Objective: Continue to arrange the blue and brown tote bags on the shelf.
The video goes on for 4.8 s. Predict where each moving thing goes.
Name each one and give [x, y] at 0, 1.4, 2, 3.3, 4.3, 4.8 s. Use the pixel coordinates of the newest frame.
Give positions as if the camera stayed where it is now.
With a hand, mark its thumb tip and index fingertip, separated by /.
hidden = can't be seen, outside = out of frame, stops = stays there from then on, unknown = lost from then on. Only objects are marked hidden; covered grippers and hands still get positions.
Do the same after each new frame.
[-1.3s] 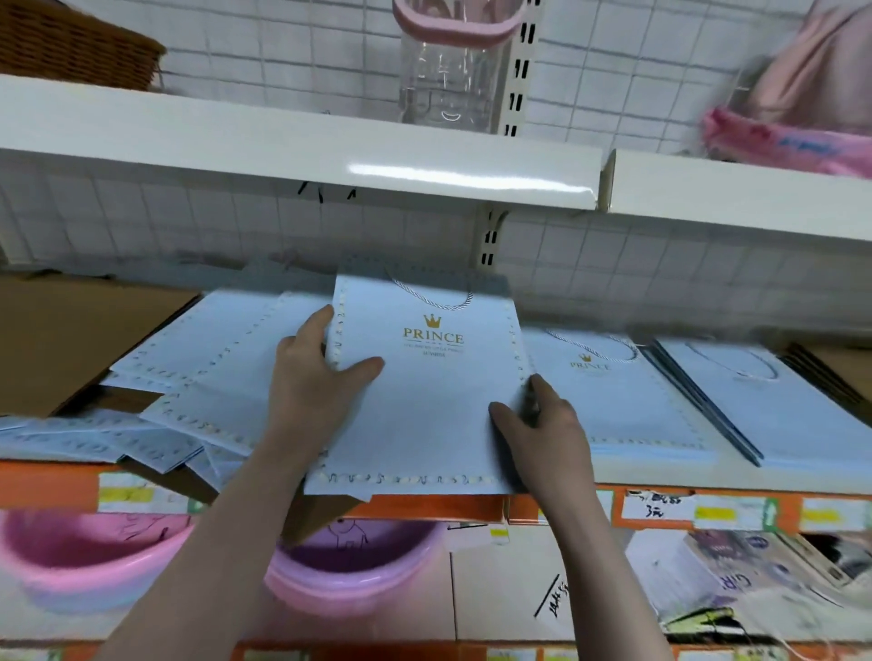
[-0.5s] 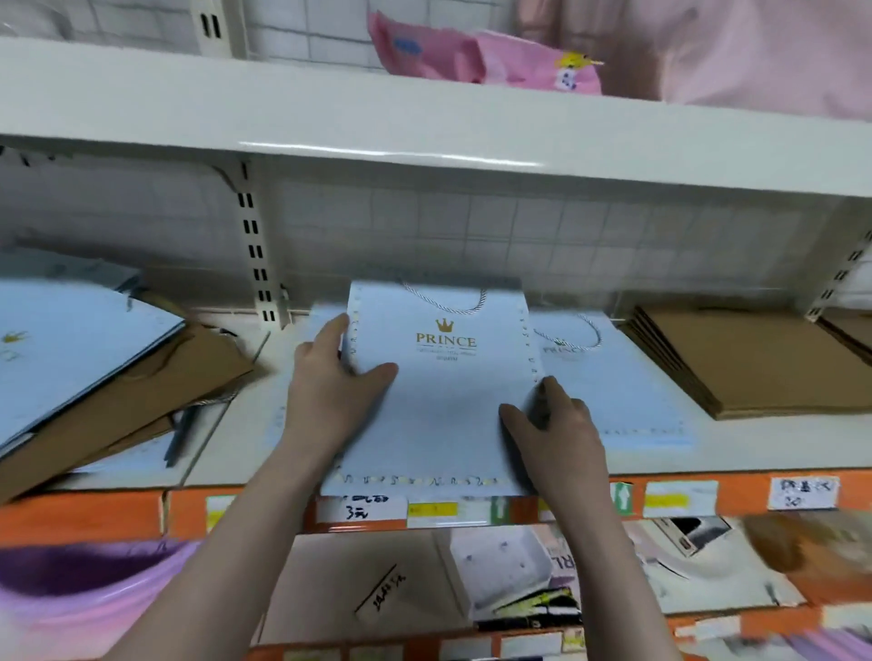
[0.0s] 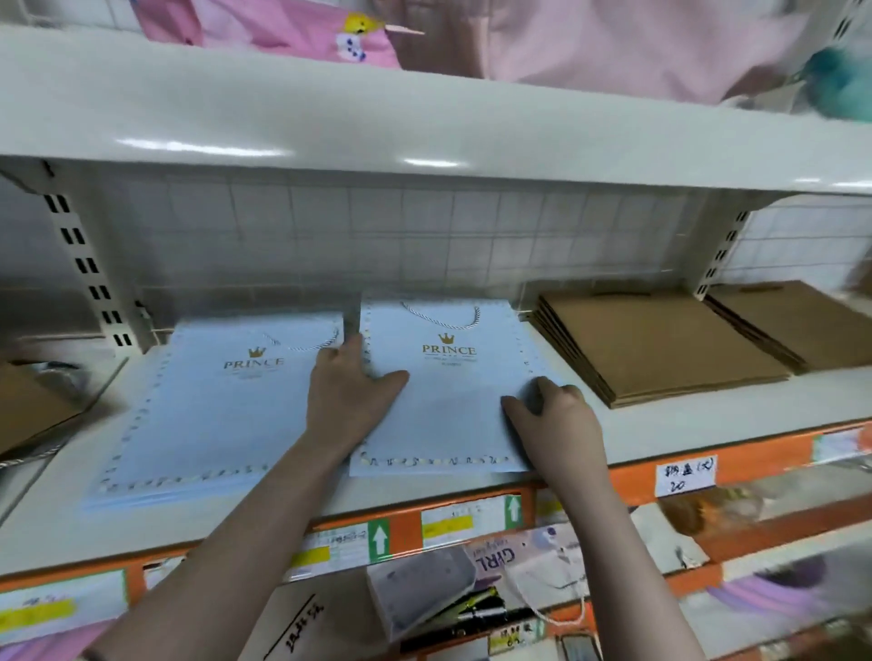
light blue PRINCE paper bag: [444, 383] [464, 377] [489, 366] stops
left hand: [404, 371]/[374, 345] [415, 354]/[380, 316] [66, 451]/outside outside outside outside
right hand: [508, 395]/[528, 406] [511, 381]/[537, 378] [241, 453]/[297, 433] outside outside outside

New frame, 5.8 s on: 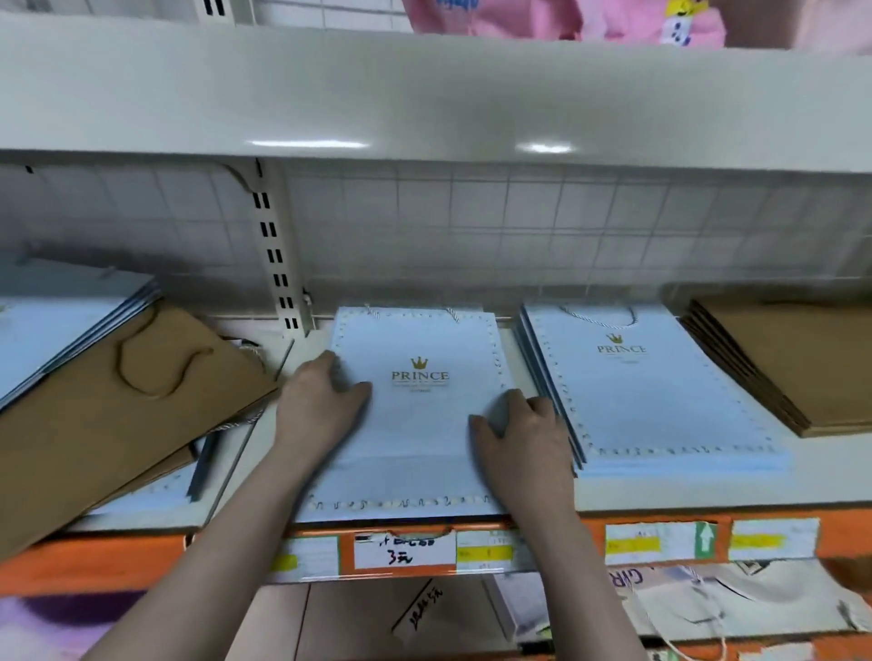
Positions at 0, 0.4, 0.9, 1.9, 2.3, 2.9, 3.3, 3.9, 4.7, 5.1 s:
light blue PRINCE paper bag: [413, 409] [407, 386] [405, 383] [434, 374] stops
light blue PRINCE paper bag: [54, 318] [54, 318] [54, 318] [54, 318] [54, 318] [54, 318] [70, 364] [64, 359] outside [58, 425]
left hand: [364, 379]/[341, 379] [359, 362]/[339, 368] [363, 349]/[340, 355] [111, 403]/[51, 362] outside outside outside outside outside outside
right hand: [481, 410]/[503, 406] [469, 383]/[491, 376] [456, 361]/[496, 344] [268, 418]/[319, 364] outside/[88, 464] outside outside/[18, 331] outside/[41, 329] outside outside/[54, 446]

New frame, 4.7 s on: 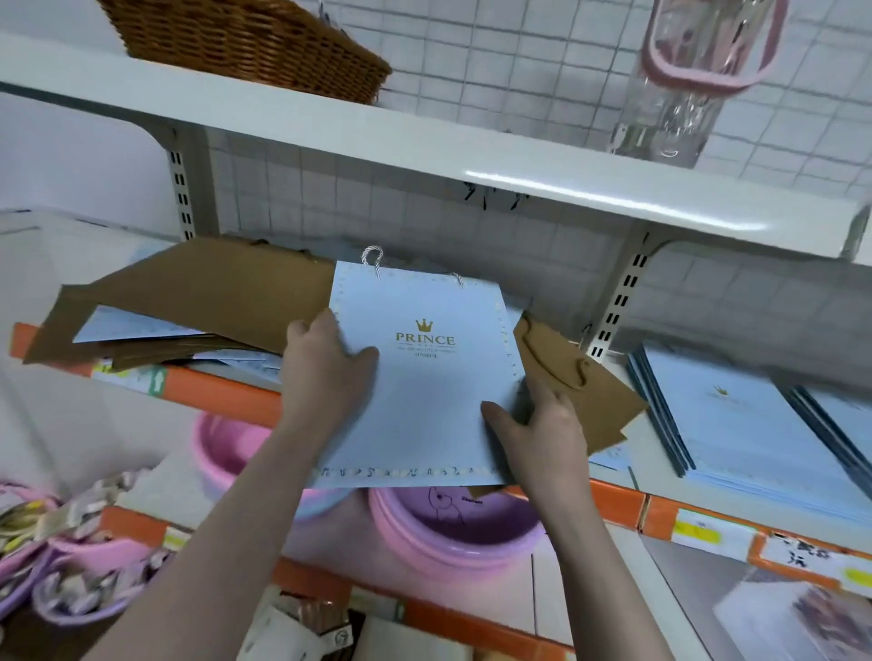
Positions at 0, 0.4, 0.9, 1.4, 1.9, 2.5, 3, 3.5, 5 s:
light blue PRINCE paper bag: [420, 375] [526, 397] [837, 442] outside outside outside outside stops
light blue PRINCE paper bag: hidden [343, 302] [343, 302] [343, 302] [343, 302] [343, 302] [343, 302] [343, 302] [411, 366]
left hand: [364, 347]/[351, 333] [483, 366]/[454, 348] [824, 419]/[796, 412] outside outside/[858, 433] outside/[857, 430] outside/[841, 395] [702, 476]/[629, 451] [430, 310]/[394, 285]
right hand: [490, 399]/[514, 386] [617, 434]/[636, 414] outside outside outside outside outside [774, 499]/[771, 478] [470, 348]/[493, 337]

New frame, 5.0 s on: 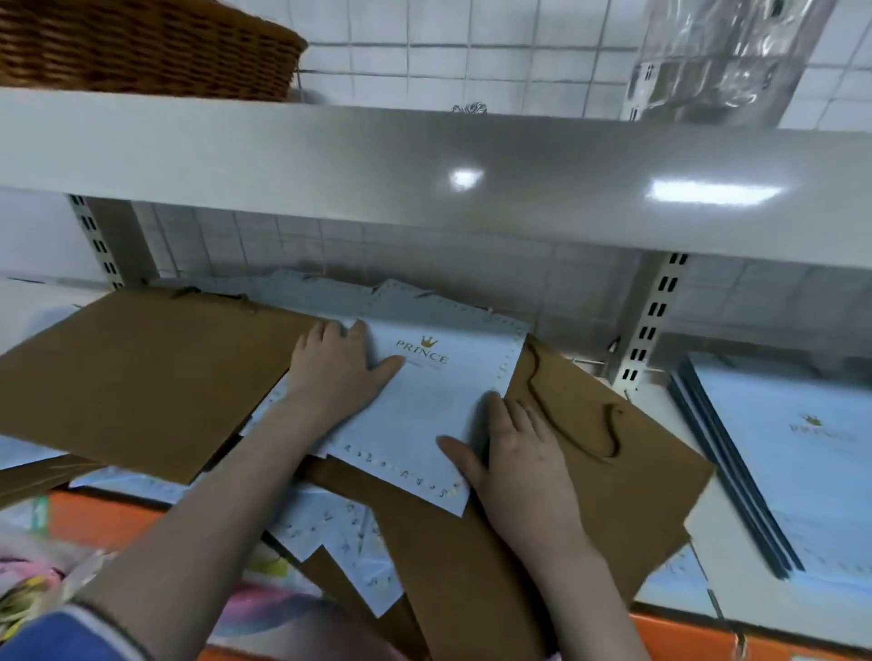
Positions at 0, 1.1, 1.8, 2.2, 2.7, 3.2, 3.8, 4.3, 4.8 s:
light blue PRINCE paper bag: [409, 393] [425, 374] [613, 543] [791, 581] [827, 497] [794, 469] [850, 472] outside outside
left hand: [401, 354]/[356, 322] [376, 300]/[361, 285] [624, 508]/[559, 499] [840, 542]/[732, 494] [808, 456]/[791, 457] [764, 426]/[711, 413] [793, 411]/[724, 373] [660, 438]/[584, 391] [445, 476]/[387, 411]
right hand: [443, 431]/[486, 384] [514, 414]/[543, 414] outside outside outside outside outside [786, 493]/[782, 466] [578, 549]/[612, 498]

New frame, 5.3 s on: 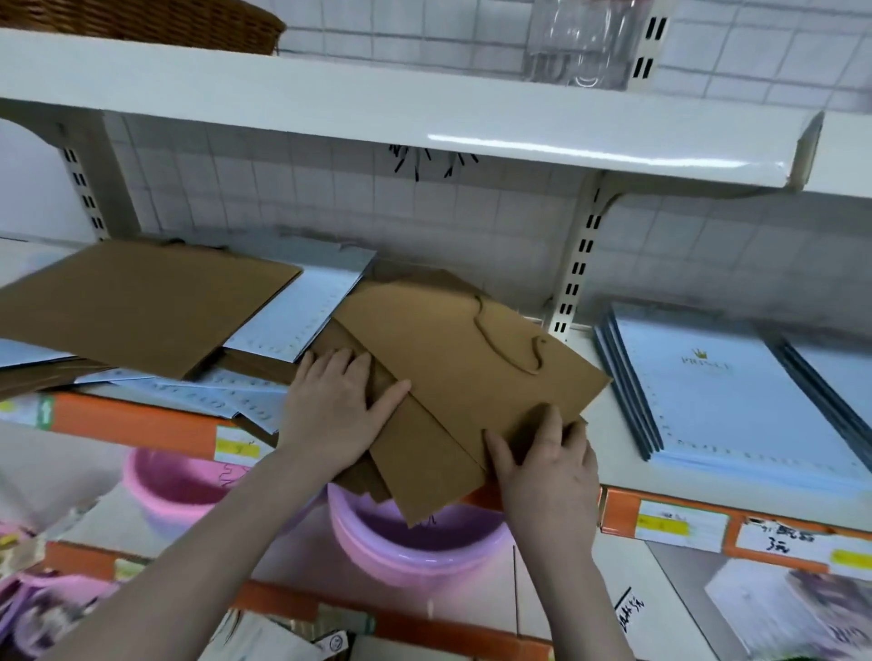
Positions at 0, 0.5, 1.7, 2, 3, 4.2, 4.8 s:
brown paper bag with rope handle: [466, 365] [471, 370] [510, 363] [507, 357] [636, 476] outside outside
left hand: [413, 376]/[369, 351] [423, 349]/[391, 311] [448, 327]/[393, 318] [459, 318]/[420, 287] [594, 433]/[524, 380] outside outside
right hand: [492, 429]/[550, 406] [520, 427]/[559, 395] [598, 400]/[631, 351] [649, 398]/[657, 339] outside outside outside

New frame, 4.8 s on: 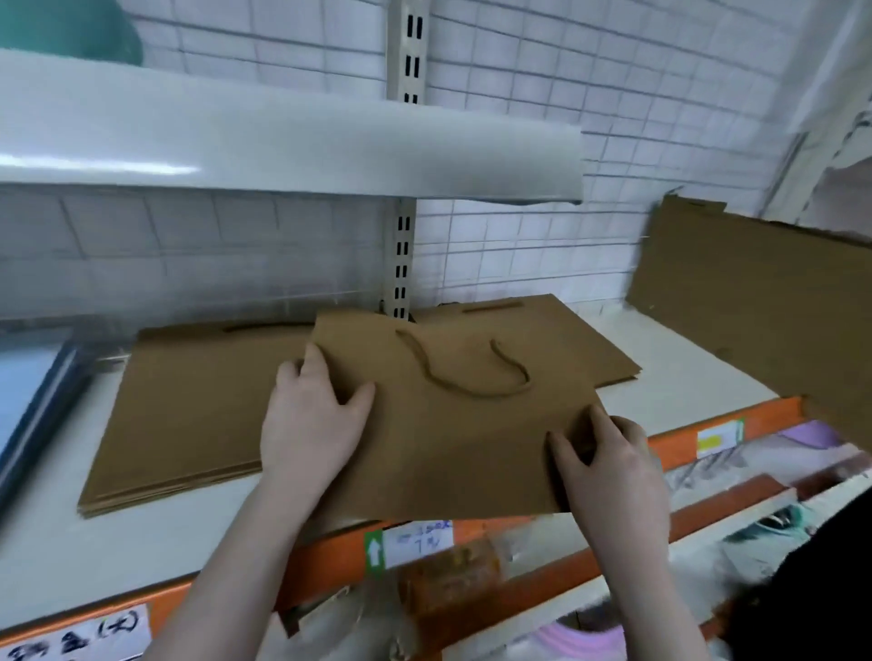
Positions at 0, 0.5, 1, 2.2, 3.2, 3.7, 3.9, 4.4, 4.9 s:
brown paper bag with rope handle: [450, 420] [548, 366] [540, 359] [535, 347] hidden hidden hidden hidden hidden
left hand: [369, 374]/[310, 335] [489, 356]/[438, 347] [484, 357]/[439, 353] [487, 374]/[451, 342] unknown
right hand: [555, 431]/[586, 410] [619, 356]/[627, 335] [601, 348]/[606, 334] [582, 362]/[590, 340] outside unknown

